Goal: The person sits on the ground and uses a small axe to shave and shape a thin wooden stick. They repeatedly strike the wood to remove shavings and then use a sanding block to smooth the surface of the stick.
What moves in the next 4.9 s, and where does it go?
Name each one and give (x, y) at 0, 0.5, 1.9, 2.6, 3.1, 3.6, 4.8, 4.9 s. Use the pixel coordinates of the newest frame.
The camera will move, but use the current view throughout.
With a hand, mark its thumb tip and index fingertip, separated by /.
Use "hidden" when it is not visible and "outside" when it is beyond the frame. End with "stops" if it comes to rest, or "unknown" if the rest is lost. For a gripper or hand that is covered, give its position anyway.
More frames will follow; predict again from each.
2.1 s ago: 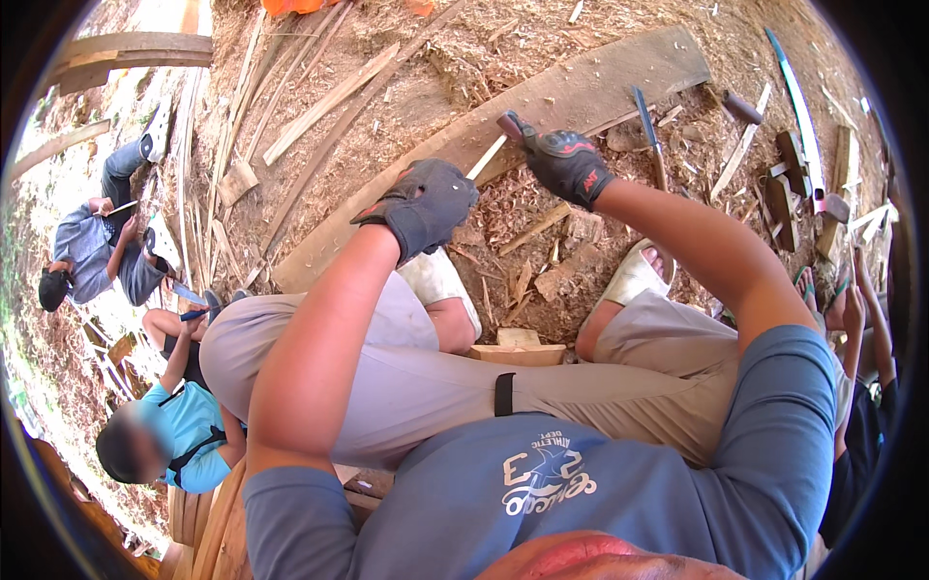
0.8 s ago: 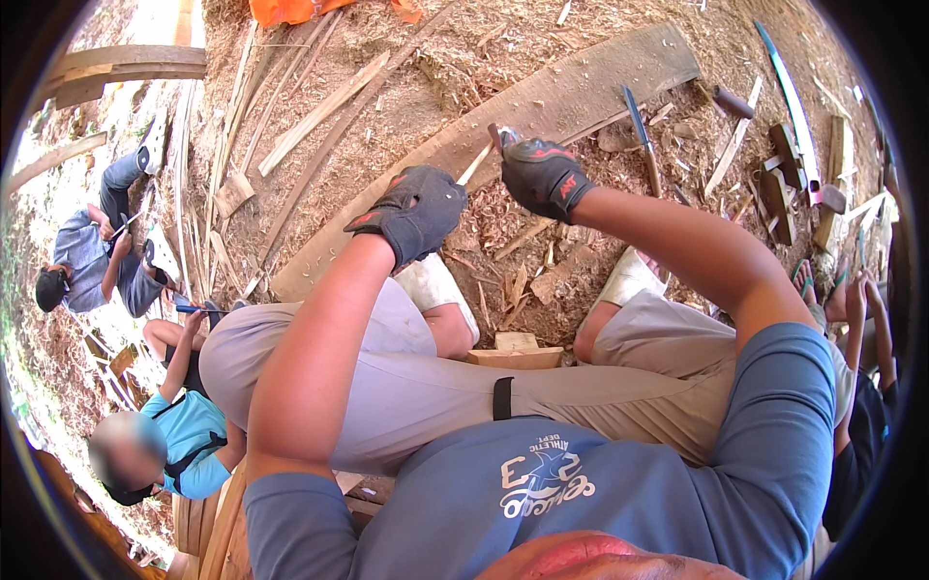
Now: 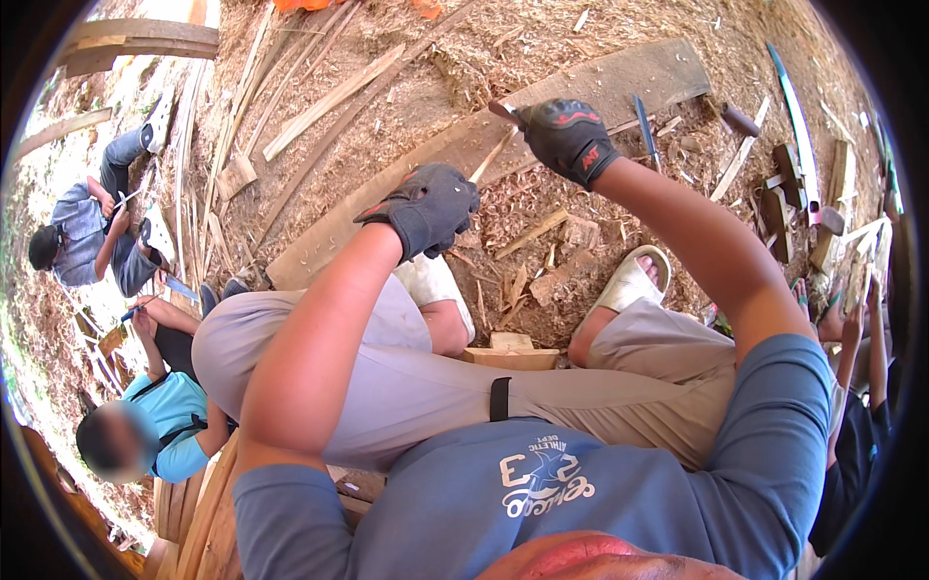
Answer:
thin wooden stick: (485, 164) (486, 172) (488, 174) (486, 175) (487, 170) (487, 167) (468, 188) (465, 195)
curled reddish-brown sandpaper: (507, 112) (514, 121) (512, 131) (508, 134) (511, 143) (517, 129) (507, 129) (503, 129)
left hand: (449, 241)/(469, 219) (471, 214)/(470, 212) (487, 207)/(470, 215) (481, 196)/(469, 211) (480, 201)/(479, 208) (472, 191)/(487, 208) (450, 225)/(435, 226) (441, 237)/(426, 241)
right hand: (536, 127)/(535, 125) (527, 150)/(530, 144) (526, 155)/(528, 150) (525, 162)/(528, 156) (521, 173)/(520, 161) (529, 158)/(529, 154) (526, 146)/(516, 133) (518, 146)/(521, 143)

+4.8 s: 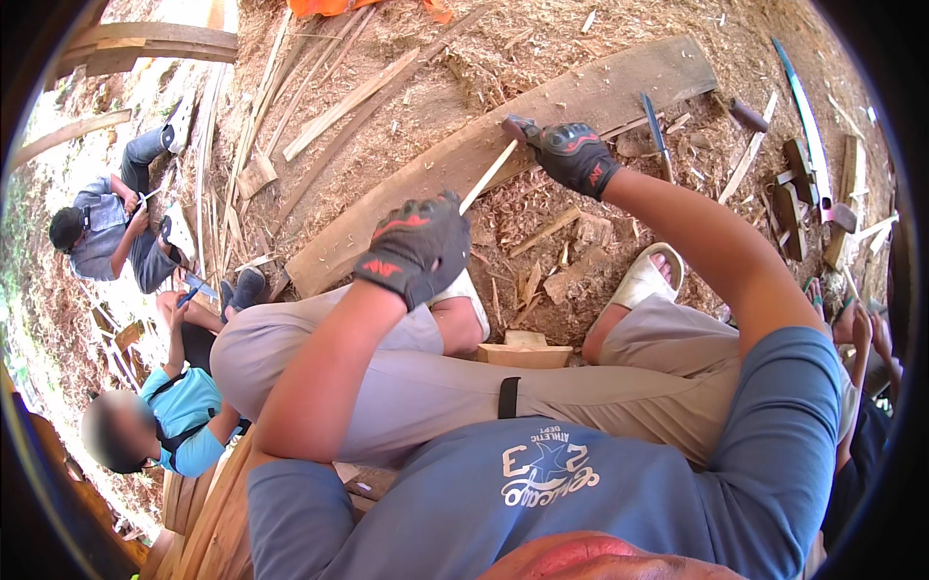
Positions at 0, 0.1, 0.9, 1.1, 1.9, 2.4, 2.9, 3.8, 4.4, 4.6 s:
curled reddish-brown sandpaper: (520, 129) (515, 128) (510, 139) (485, 168) (519, 136) (493, 163) (518, 133) (529, 133) (504, 156) (519, 139)
left hand: (463, 219)/(449, 221) (455, 232)/(440, 236) (462, 216)/(463, 238) (464, 217)/(463, 240) (472, 247)/(479, 238) (475, 224)/(467, 235) (483, 221)/(468, 244) (490, 213)/(475, 221) (477, 214)/(472, 228) (471, 227)/(473, 225)
right hand: (538, 145)/(528, 133) (530, 145)/(534, 143) (536, 163)/(511, 137) (515, 191)/(482, 162) (539, 165)/(515, 126) (517, 182)/(490, 147) (528, 155)/(515, 130) (550, 157)/(525, 131) (525, 179)/(493, 150) (533, 159)/(505, 138)

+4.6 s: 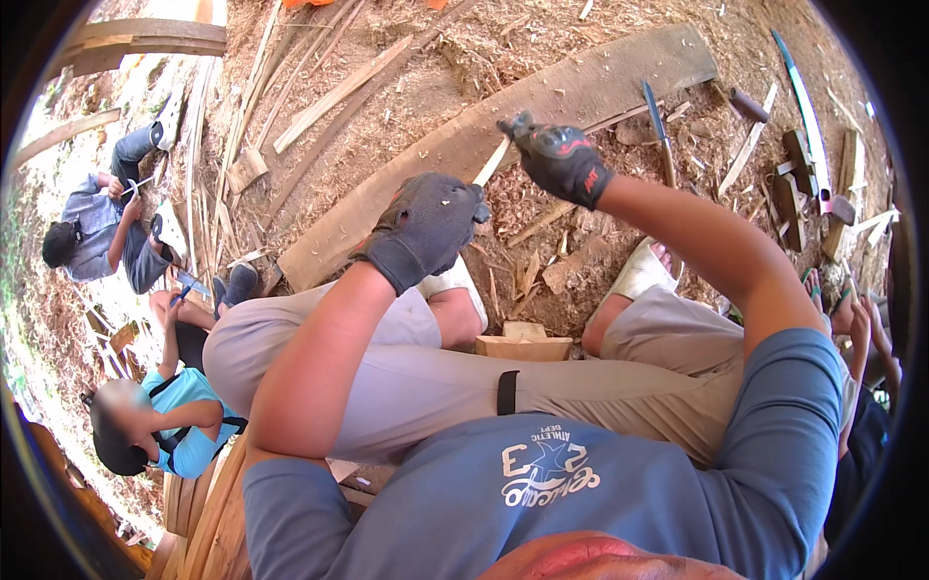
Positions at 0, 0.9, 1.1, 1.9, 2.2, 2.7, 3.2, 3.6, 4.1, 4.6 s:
thin wooden stick: (488, 170) (484, 177) (491, 169) (485, 158) (479, 169) (491, 166) (487, 156) (487, 157) (507, 147) outside
curled reddish-brown sandpaper: (517, 126) (488, 163) (515, 126) (472, 169) (517, 126) (516, 129) (474, 160) (477, 164) (551, 95) hidden
left hand: (469, 216)/(471, 214) (479, 213)/(464, 216) (484, 204)/(471, 209) (468, 197)/(455, 212) (463, 195)/(456, 215) (478, 193)/(463, 204) (467, 182)/(464, 206) (472, 208)/(455, 207) (478, 182)/(474, 204) (559, 98)/(612, 137)
right hand: (531, 146)/(502, 125) (497, 190)/(470, 169) (524, 144)/(500, 129) (486, 185)/(456, 169) (520, 142)/(496, 129) (518, 145)/(505, 133) (483, 175)/(462, 159) (487, 178)/(461, 163) (556, 108)/(534, 81) unknown

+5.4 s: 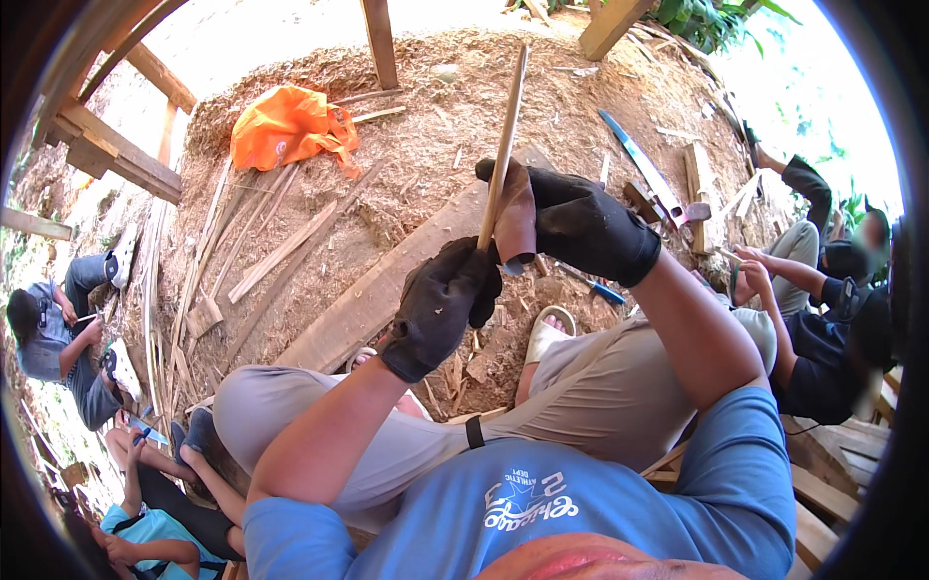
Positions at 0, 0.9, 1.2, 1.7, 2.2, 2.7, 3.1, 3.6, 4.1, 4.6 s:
thin wooden stick: (501, 167) (491, 263) (496, 258) (473, 243) (491, 253) (503, 277) (484, 311) (486, 289) (481, 289) (490, 261)
curled reddish-brown sandpaper: (514, 213) (476, 244) (489, 208) (474, 245) (524, 215) (529, 245) (479, 285) (483, 311) (473, 310) (474, 312)
left hand: (482, 261)/(498, 263) (485, 323)/(496, 348) (485, 324)/(499, 340) (472, 314)/(486, 335) (482, 327)/(490, 346) (499, 339)/(511, 343) (485, 330)/(500, 331) (481, 341)/(496, 345) (480, 336)/(497, 333) (487, 337)/(501, 339)
right hand: (535, 235)/(493, 185) (497, 242)/(494, 239) (504, 216)/(504, 223) (487, 233)/(489, 233) (510, 224)/(502, 194) (513, 235)/(506, 233) (497, 263)/(495, 260) (496, 284)/(483, 276) (495, 297)/(478, 285) (495, 294)/(500, 290)

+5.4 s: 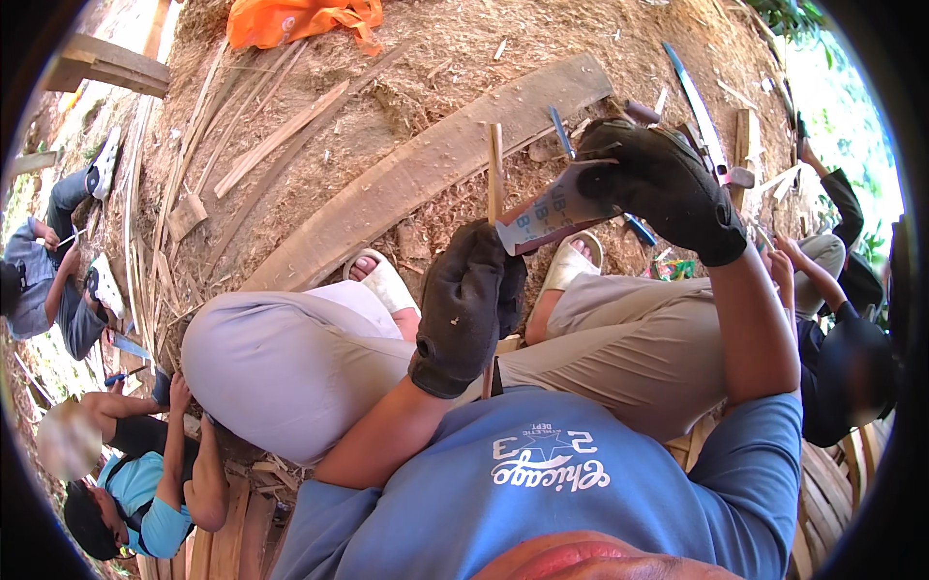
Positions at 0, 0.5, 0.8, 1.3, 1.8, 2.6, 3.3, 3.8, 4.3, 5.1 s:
thin wooden stick: (493, 246) (499, 251) (499, 265) (512, 280) (507, 270) (500, 272) (511, 266) (508, 276) (492, 359) (507, 307)
curled reddish-brown sandpaper: (552, 207) (523, 118) (496, 165) (518, 166) (538, 163) (529, 190) (546, 158) (548, 183) (521, 257) (550, 202)
left hand: (492, 230)/(522, 236) (502, 226)/(528, 218) (505, 232)/(523, 219) (522, 244)/(538, 232) (514, 236)/(532, 241) (513, 235)/(524, 244) (522, 238)/(532, 257) (510, 228)/(533, 253) (502, 322)/(523, 351) (496, 310)/(516, 339)
right hand: (593, 188)/(581, 162) (584, 147)/(560, 102) (560, 190)/(542, 150) (541, 180)/(541, 134) (545, 195)/(539, 170) (546, 186)/(534, 181) (548, 170)/(535, 157) (554, 184)/(553, 189) (517, 252)/(541, 263) (551, 217)/(539, 189)

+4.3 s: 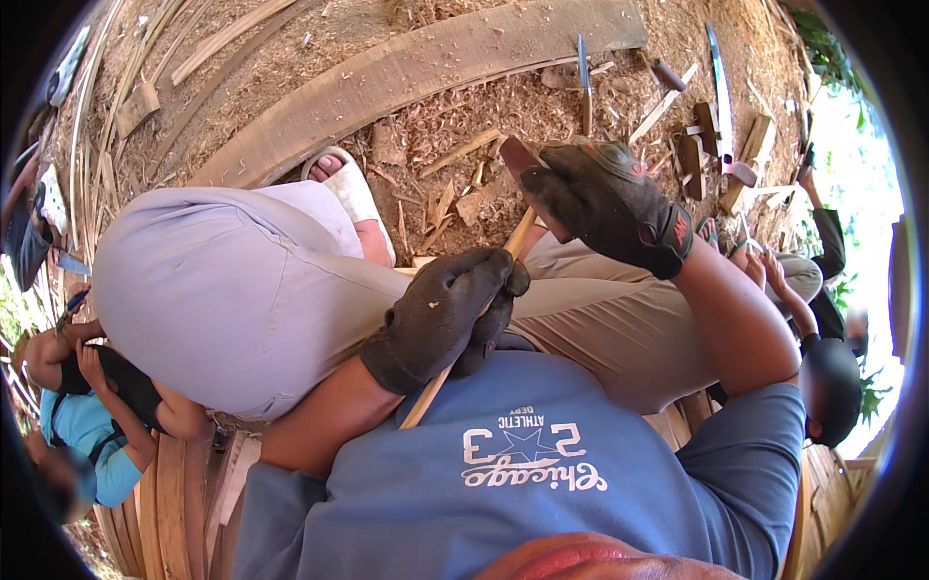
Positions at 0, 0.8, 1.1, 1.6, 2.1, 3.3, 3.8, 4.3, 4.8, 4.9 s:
thin wooden stick: (482, 302) (509, 241) (506, 236) (507, 235) (526, 244) (528, 249) (527, 246) (525, 245) (520, 250) (517, 247)
curled reddish-brown sandpaper: (533, 184) (580, 130) (543, 174) (563, 137) (604, 102) (543, 157) (560, 124) (560, 110) (534, 129) (518, 149)
left hand: (502, 258)/(519, 297) (495, 241)/(514, 282) (495, 236)/(510, 278) (495, 237)/(511, 278) (513, 241)/(524, 291) (520, 252)/(527, 295) (520, 250)/(529, 289) (520, 252)/(529, 285) (518, 262)/(522, 293) (516, 257)/(520, 287)
right hand: (531, 177)/(554, 196) (579, 147)/(569, 112) (555, 188)/(542, 129) (565, 154)/(565, 147) (608, 103)/(598, 109) (560, 159)/(551, 125) (571, 137)/(574, 119) (560, 131)/(545, 100) (562, 146)/(531, 105) (558, 161)/(516, 116)

